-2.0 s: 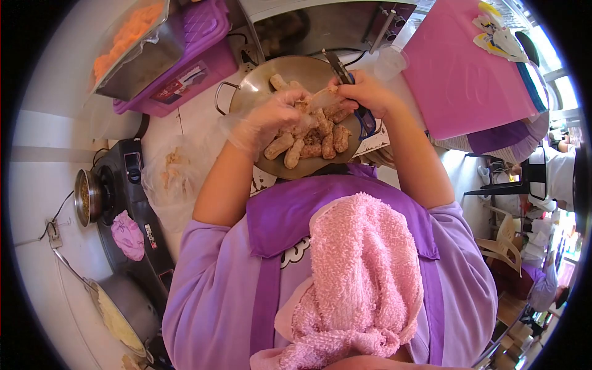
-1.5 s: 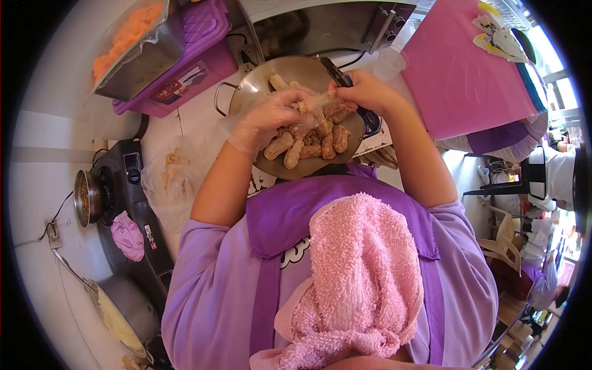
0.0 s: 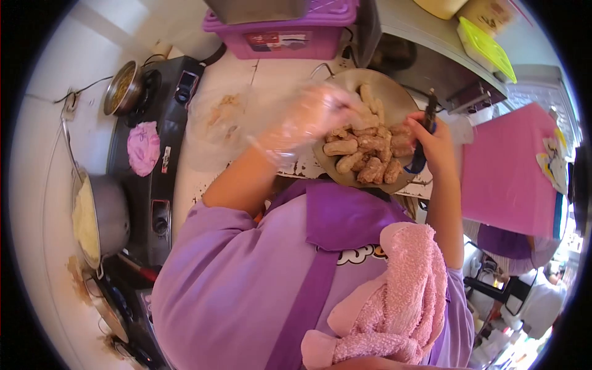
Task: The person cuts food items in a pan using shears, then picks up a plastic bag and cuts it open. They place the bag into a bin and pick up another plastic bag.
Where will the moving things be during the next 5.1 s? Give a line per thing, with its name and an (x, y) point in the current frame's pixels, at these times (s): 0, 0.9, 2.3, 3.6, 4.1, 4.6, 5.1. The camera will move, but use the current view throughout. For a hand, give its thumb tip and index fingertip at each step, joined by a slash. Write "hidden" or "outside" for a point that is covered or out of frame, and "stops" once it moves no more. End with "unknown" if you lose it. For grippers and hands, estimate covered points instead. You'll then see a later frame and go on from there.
black and blue utility knife: (425, 134) (446, 176) (442, 185) (433, 158) (409, 125) (413, 116) (399, 119)
short pale sausage: (364, 121) (392, 127) hidden hidden hidden hidden hidden
short pale sausage: hidden hidden hidden (403, 130) (389, 116) (400, 118) (389, 107)
left hand: (352, 114)/(349, 106) (391, 111)/(389, 73) (431, 165)/(429, 165) (397, 102)/(416, 125) (384, 95)/(398, 104) (397, 100)/(408, 107) (386, 93)/(397, 95)
right hand: (410, 121)/(410, 120) (442, 161)/(438, 159) (440, 173)/(435, 171) (430, 152)/(426, 146) (412, 137)/(412, 131) (417, 134)/(418, 123) (404, 146)/(405, 139)

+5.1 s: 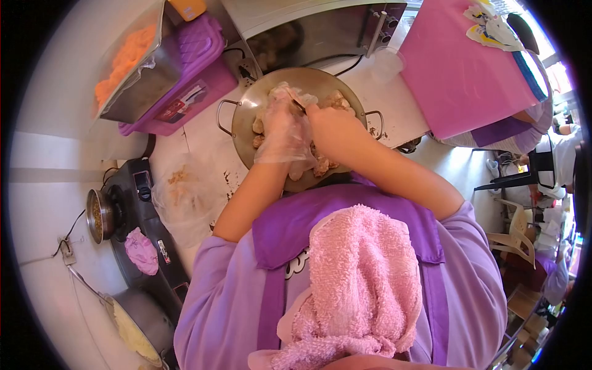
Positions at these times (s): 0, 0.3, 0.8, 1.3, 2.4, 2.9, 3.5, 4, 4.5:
black and blue utility knife: (300, 106) (303, 112) (323, 119) (323, 89) (322, 92) (326, 98) (320, 99) (344, 97) (323, 103)
short pale sausage: (290, 100) (286, 97) (277, 93) (296, 97) (304, 104) (309, 104) (307, 103) (303, 99) (296, 102)
left hand: (278, 91)/(289, 84) (263, 86)/(274, 81) (297, 94)/(281, 78) (285, 86)/(301, 80) (298, 91)/(311, 88) (311, 101)/(310, 89) (325, 114)/(321, 99) (304, 99)/(300, 88) (305, 104)/(305, 95)
right hand: (319, 127)/(319, 119) (322, 134)/(320, 126) (317, 122)/(313, 118) (312, 96)/(321, 100) (314, 104)/(320, 104) (315, 106)/(326, 107) (314, 110)/(323, 108) (330, 102)/(328, 100) (314, 108)/(318, 100)

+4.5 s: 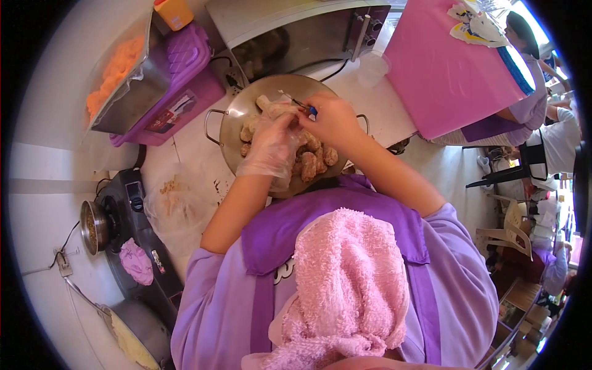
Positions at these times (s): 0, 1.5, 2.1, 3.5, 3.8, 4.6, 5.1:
black and blue utility knife: (309, 110) (312, 106) (316, 104) (311, 111) (311, 110) (314, 110) (320, 100)
short pale sausage: (282, 110) (277, 116) (285, 117) (284, 125) (286, 130) (285, 120) (291, 129)
left hand: (291, 111)/(291, 103) (279, 116)/(280, 107) (276, 112)/(284, 102) (275, 121)/(288, 108) (286, 122)/(289, 112) (292, 130)/(287, 108) (294, 148)/(298, 123)
right hand: (301, 116)/(305, 107) (299, 114)/(298, 113) (301, 113)/(306, 112) (295, 120)/(299, 118) (297, 118)/(300, 116) (298, 118)/(298, 118) (305, 111)/(309, 110)

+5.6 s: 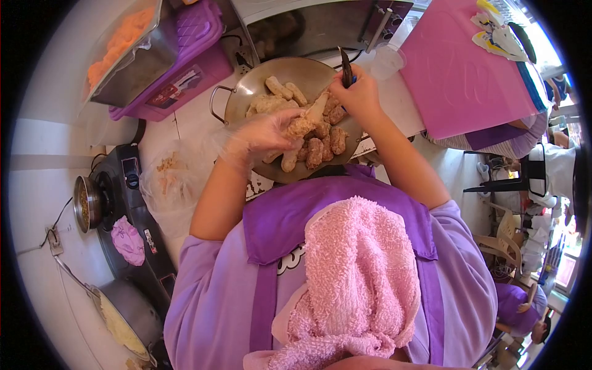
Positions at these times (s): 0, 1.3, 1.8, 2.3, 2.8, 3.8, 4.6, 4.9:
black and blue utility knife: (347, 74) (346, 95) (389, 91) (397, 102) (394, 101) (390, 104) (341, 92) (313, 92)
short pale sausage: (304, 123) (284, 113) (284, 113) hidden hidden hidden hidden hidden
short pale sausage: hidden hidden hidden (337, 92) (343, 96) (342, 92) (306, 97) (299, 98)
left hand: (302, 146)/(314, 112) (151, 181)/(147, 176) (258, 105)/(251, 84) (338, 107)/(343, 95) (342, 112)/(346, 97) (354, 82)/(355, 85) (285, 75)/(312, 82) (275, 78)/(302, 83)
right hand: (334, 81)/(342, 82) (329, 90)/(330, 91) (375, 80)/(373, 81) (387, 97)/(384, 99) (385, 98)/(382, 100) (378, 95)/(375, 100) (338, 92)/(339, 102) (321, 99)/(328, 104)

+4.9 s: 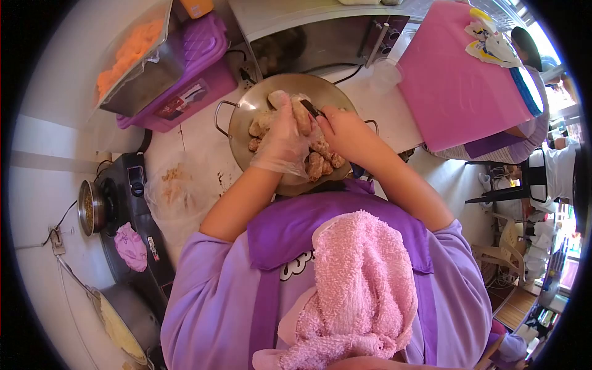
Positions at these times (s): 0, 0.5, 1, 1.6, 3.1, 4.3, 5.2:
black and blue utility knife: (313, 111) (297, 110) (294, 121) (298, 124) (328, 117) (316, 121) (329, 128)
short pale sausage: (301, 116) (292, 105) (284, 107) (270, 104) (296, 114) (293, 121) (303, 130)
left hand: (278, 96)/(304, 101) (274, 92)/(295, 99) (253, 92)/(280, 96) (247, 92)/(272, 95) (307, 112)/(306, 106) (305, 126)/(296, 119) (299, 123)/(306, 122)
right hand: (320, 118)/(328, 122) (309, 124)/(315, 124) (308, 138)/(311, 134) (302, 132)/(310, 134) (310, 118)/(311, 121) (309, 129)/(317, 125) (316, 128)/(317, 128)

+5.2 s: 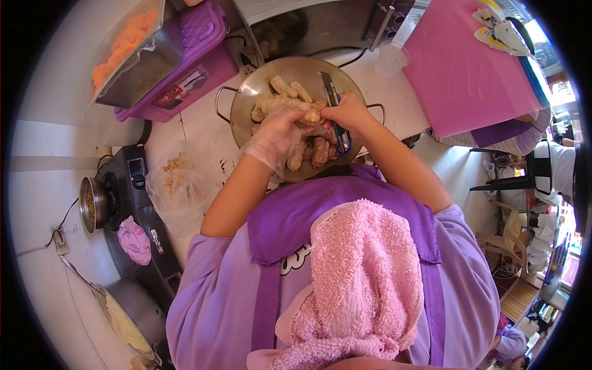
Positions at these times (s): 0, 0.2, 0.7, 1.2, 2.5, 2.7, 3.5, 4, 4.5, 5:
black and blue utility knife: (335, 111) (335, 115) (334, 119) (328, 117) (360, 101) (361, 102) (390, 102) (388, 107) (395, 107) (396, 107)
short pale sausage: (307, 114) (307, 118) (306, 119) (304, 120) (285, 114) (285, 114) hidden hidden hidden hidden
left hand: (303, 107)/(311, 105) (301, 109)/(312, 106) (294, 106)/(322, 110) (309, 134)/(314, 106) (161, 166)/(163, 157) (161, 177)/(152, 182) (364, 116)/(351, 96) (330, 91)/(329, 84) (351, 119)/(348, 110) (337, 96)/(336, 96)
right hand: (322, 112)/(322, 111) (320, 116)/(320, 113) (319, 116)/(318, 115) (314, 121)/(313, 121) (347, 94)/(338, 91) (346, 96)/(338, 93) (374, 89)/(373, 91) (371, 97)/(374, 95) (381, 94)/(382, 95) (385, 97)/(384, 96)

